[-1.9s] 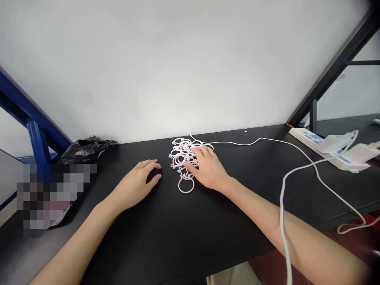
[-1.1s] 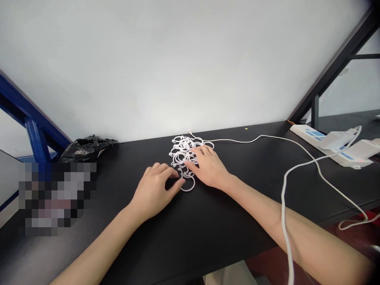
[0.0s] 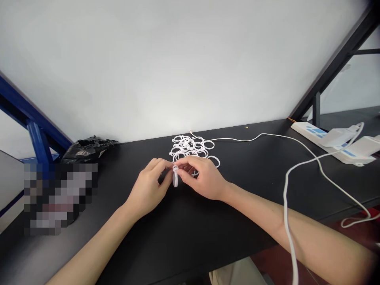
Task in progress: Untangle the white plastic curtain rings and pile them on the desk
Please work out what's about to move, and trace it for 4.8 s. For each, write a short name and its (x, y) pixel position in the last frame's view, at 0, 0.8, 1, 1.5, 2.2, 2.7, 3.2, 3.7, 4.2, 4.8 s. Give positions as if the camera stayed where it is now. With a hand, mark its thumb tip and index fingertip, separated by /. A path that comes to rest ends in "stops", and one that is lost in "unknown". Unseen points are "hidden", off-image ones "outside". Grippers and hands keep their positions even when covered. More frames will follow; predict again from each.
white plastic curtain ring: (176, 176) (177, 171) (177, 170) (178, 173) (178, 174) (177, 176) (175, 172) (151, 163) (120, 160) hidden
left hand: (171, 170)/(174, 172) (172, 175)/(174, 174) (172, 175)/(173, 173) (172, 173)/(174, 173) (174, 172)/(174, 174) (173, 173)/(174, 176) (178, 179)/(178, 166) (159, 163)/(155, 157) (137, 158)/(126, 155) (142, 159)/(136, 151)
right hand: (179, 172)/(174, 169) (181, 172)/(177, 171) (181, 172)/(176, 172) (181, 172)/(175, 170) (181, 172)/(176, 172) (181, 172)/(178, 174) (180, 169)/(178, 170) (187, 162)/(186, 166) (183, 176)/(183, 173) (185, 179)/(187, 178)

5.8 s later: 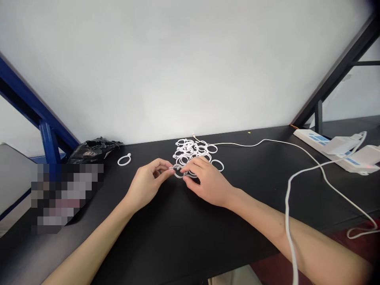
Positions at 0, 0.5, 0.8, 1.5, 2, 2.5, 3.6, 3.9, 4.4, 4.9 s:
white plastic curtain ring: (179, 171) (184, 174) (186, 175) (171, 166) (132, 163) hidden (131, 169) stops
white plastic curtain ring: hidden hidden hidden (193, 172) (193, 172) (194, 172) (187, 176) (188, 178) (179, 174) (146, 169)
left hand: (175, 169)/(171, 169) (177, 172)/(178, 170) (176, 174)/(178, 175) (165, 161)/(165, 162) (135, 152)/(136, 155) (159, 163)/(158, 162) (177, 178)/(180, 174) (178, 180)/(180, 178) (172, 173)/(174, 172) (142, 160)/(147, 161)
right hand: (186, 177)/(181, 173) (181, 183)/(178, 168) (182, 185)/(179, 173) (180, 182)/(180, 165) (189, 176)/(185, 173) (194, 176)/(194, 178) (182, 184)/(178, 170) (183, 184)/(180, 178) (182, 180)/(181, 166) (192, 178)/(194, 181)

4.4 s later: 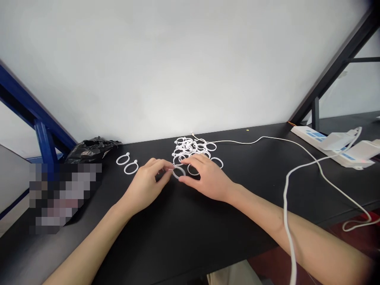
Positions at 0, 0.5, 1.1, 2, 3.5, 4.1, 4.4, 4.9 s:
white plastic curtain ring: (179, 172) (145, 168) (147, 166) stops
white plastic curtain ring: (194, 169) (193, 170) (175, 173) (183, 176) (151, 158) stops
white plastic curtain ring: hidden hidden hidden hidden (180, 164) (186, 173) (185, 179) (140, 165)
left hand: (172, 171)/(173, 171) (141, 159)/(146, 160) (170, 166)/(172, 166) (177, 174)/(176, 173) (172, 170)/(172, 164) (175, 174)/(177, 172) (174, 179)/(176, 181) (143, 162)/(144, 162)
right hand: (181, 178)/(181, 164) (192, 176)/(194, 179) (181, 180)/(180, 182) (180, 187)/(177, 173) (188, 168)/(186, 169) (181, 181)/(177, 167) (181, 187)/(177, 176) (184, 171)/(184, 172)

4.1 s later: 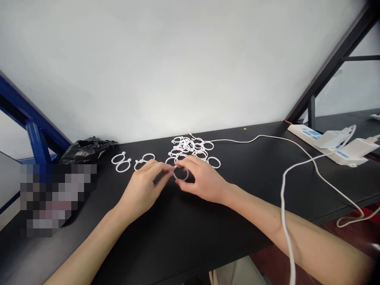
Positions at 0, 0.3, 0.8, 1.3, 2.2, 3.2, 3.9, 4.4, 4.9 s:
white plastic curtain ring: (181, 173) (180, 178) (135, 164) (137, 164) (141, 163) hidden hidden hidden hidden
white plastic curtain ring: (171, 162) (171, 162) (171, 162) (174, 169) (182, 177) (151, 160) (151, 160) hidden hidden
white plastic curtain ring: hidden hidden hidden hidden (181, 159) (173, 169) (180, 174) (176, 170) (146, 170)
left hand: (171, 173)/(173, 171) (170, 178)/(172, 181) (139, 162)/(140, 161) (168, 173)/(170, 169) (171, 176)/(173, 176) (165, 170)/(168, 165) (170, 175)/(171, 174) (166, 170)/(167, 170) (150, 162)/(150, 159)
right hand: (177, 180)/(173, 166) (177, 186)/(173, 176) (181, 170)/(181, 172) (178, 176)/(177, 175) (174, 184)/(174, 174) (178, 173)/(176, 174) (175, 181)/(171, 167) (171, 182)/(172, 161) (178, 180)/(179, 180)

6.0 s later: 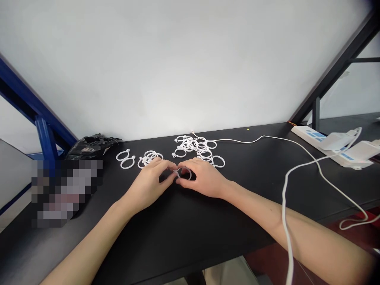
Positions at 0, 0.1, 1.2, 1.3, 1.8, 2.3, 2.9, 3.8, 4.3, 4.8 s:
white plastic curtain ring: (184, 173) (184, 174) (149, 165) hidden hidden hidden hidden hidden hidden hidden
white plastic curtain ring: hidden hidden (183, 160) (182, 164) (181, 170) (181, 171) (186, 173) (151, 163) hidden hidden
white plastic curtain ring: hidden hidden hidden hidden hidden hidden hidden hidden (188, 157) (181, 170)
left hand: (174, 173)/(177, 171) (174, 174)/(177, 172) (151, 158)/(150, 152) (164, 162)/(165, 156) (174, 170)/(178, 167) (173, 167)/(177, 167) (175, 172)/(178, 172) (154, 160)/(154, 159) (158, 166)/(162, 162) (173, 168)/(176, 162)
right hand: (178, 181)/(177, 170) (177, 181)/(177, 171) (183, 171)/(180, 171) (184, 171)/(180, 174) (183, 172)/(177, 169) (176, 179)/(176, 165) (184, 179)/(180, 173) (189, 164)/(187, 159) (192, 160)/(185, 161) (186, 165)/(180, 165)

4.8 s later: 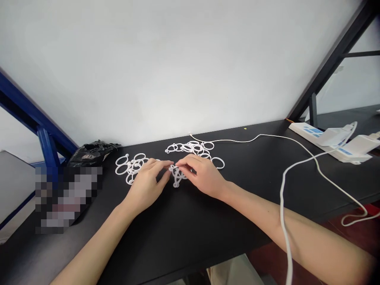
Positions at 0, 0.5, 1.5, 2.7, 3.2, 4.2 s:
white plastic curtain ring: (178, 172) (178, 174) (174, 162) (179, 166) (182, 173) (155, 160)
white plastic curtain ring: (178, 179) (177, 182) (177, 169) (192, 171) stops
left hand: (170, 170)/(173, 164) (172, 173)/(176, 169) (166, 165)/(166, 162) (169, 171)/(171, 167) (173, 173)/(174, 172) (148, 160)/(150, 160)
right hand: (182, 167)/(177, 168) (183, 171)/(177, 170) (181, 165)/(178, 164) (177, 174)/(175, 157) (178, 181)/(175, 167) (181, 181)/(186, 167)

